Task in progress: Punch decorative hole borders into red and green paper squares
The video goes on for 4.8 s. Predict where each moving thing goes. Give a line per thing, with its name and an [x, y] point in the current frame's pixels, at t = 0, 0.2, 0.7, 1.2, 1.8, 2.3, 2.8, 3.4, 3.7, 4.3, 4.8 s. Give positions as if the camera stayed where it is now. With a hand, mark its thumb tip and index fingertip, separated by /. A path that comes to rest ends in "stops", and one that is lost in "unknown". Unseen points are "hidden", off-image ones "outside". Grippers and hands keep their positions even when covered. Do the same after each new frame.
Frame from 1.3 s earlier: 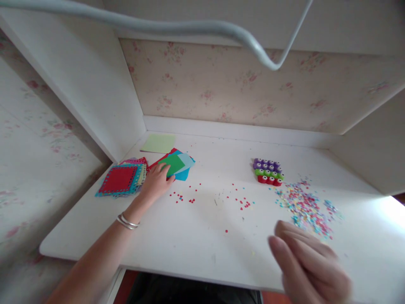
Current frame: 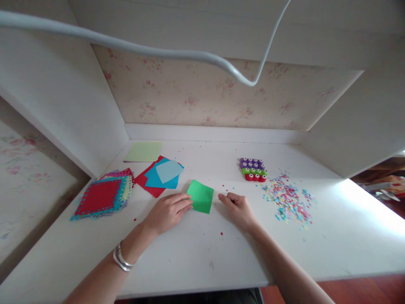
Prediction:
green paper square: [200, 196] [200, 194] [197, 191] [198, 197] [212, 201] stops
cluster of colorful craft punches: [253, 169] [253, 169] [253, 169] [253, 169] [253, 169] [248, 167] [220, 153] [209, 147] stops
red craft punch: [249, 177] [249, 177] [249, 177] [249, 177] [249, 177] [246, 178] [217, 162] [205, 153] stops
left hand: [190, 207]/[195, 203] [187, 206]/[194, 200] [185, 204]/[193, 197] [186, 205]/[194, 202] [227, 200]/[224, 185] [256, 178]/[241, 161] [224, 162]/[217, 149] [204, 159]/[198, 148] [190, 183]/[195, 181] [183, 197]/[188, 201] [185, 196]/[190, 202]
right hand: [220, 194]/[232, 207] [221, 194]/[231, 206] [220, 195]/[232, 207] [222, 194]/[229, 208] [272, 157]/[268, 155] [261, 155]/[256, 155] [231, 141]/[227, 143] [225, 143]/[223, 143] [233, 179]/[228, 172] [238, 192]/[231, 192] [238, 193]/[231, 194]

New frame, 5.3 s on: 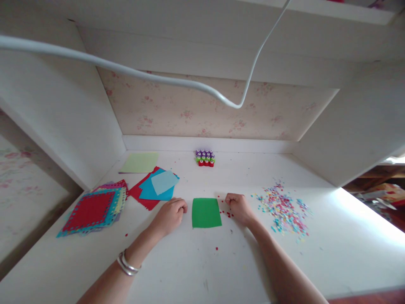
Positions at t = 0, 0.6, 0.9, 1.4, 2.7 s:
right hand: [232, 205]/[229, 208] [230, 190]/[226, 188] [230, 190]/[225, 188] [231, 190]/[226, 189] [224, 193]/[229, 204]

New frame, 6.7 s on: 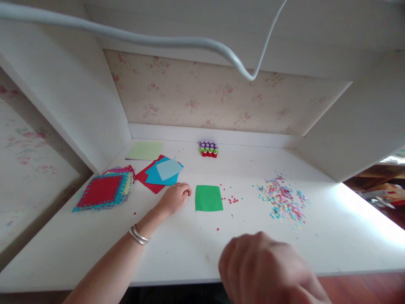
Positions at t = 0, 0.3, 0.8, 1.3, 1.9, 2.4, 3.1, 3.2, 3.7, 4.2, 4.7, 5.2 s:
green paper square: [209, 198] [209, 198] [214, 194] [221, 184] [219, 185] [214, 195] [215, 195] [215, 195] [213, 198] [212, 202] [212, 199] [209, 201]
red craft punch: [204, 154] [204, 154] [204, 154] [205, 153] [200, 166] [198, 184] [198, 185] [197, 184] [199, 185] stops
left hand: [185, 192]/[190, 198] [184, 192]/[189, 197] [203, 165]/[210, 160] [198, 157]/[205, 154] [201, 170]/[203, 165] [198, 187]/[201, 183] [198, 188]/[200, 183] [198, 188]/[200, 183] [200, 189]/[201, 184] [201, 192]/[202, 185] [199, 192]/[201, 183] [198, 188]/[200, 183]
right hand: [231, 287]/outside [206, 192]/[202, 190] [220, 192]/[218, 185] [228, 181]/[223, 178] [225, 184]/[222, 180] [219, 191]/[216, 188] [219, 189]/[217, 187] [220, 189]/[217, 187] [218, 192]/[215, 189] [216, 196]/[213, 192] [218, 194]/[215, 186] [219, 197]/[212, 190]

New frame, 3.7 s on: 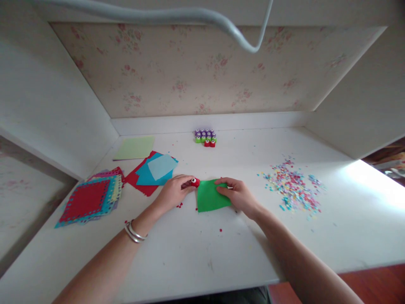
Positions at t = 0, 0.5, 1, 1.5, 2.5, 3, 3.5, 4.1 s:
left hand: [196, 187]/[198, 180] [197, 190]/[199, 182] [196, 190]/[197, 179] [194, 186]/[197, 179] [194, 186]/[196, 180] [194, 186]/[197, 180] [198, 174]/[200, 176] [202, 178]/[201, 185]

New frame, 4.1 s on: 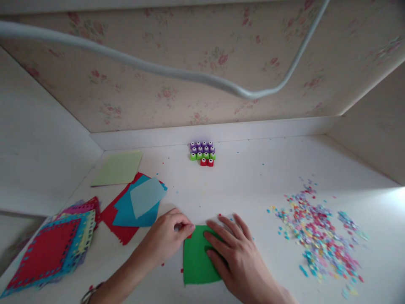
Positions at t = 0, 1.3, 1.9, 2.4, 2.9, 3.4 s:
red craft punch: [189, 232] [166, 218] [175, 249] [230, 219] [263, 192] [261, 190]
left hand: [193, 224]/[191, 234] [168, 223]/[167, 214] [176, 250]/[178, 231] [176, 255]/[180, 242] [175, 244]/[182, 241] [191, 297]/[203, 283]
right hand: [214, 250]/[202, 235] [219, 244]/[207, 232] [177, 264]/[167, 236] [233, 223]/[235, 216] [262, 191]/[263, 185] [209, 167]/[205, 160]

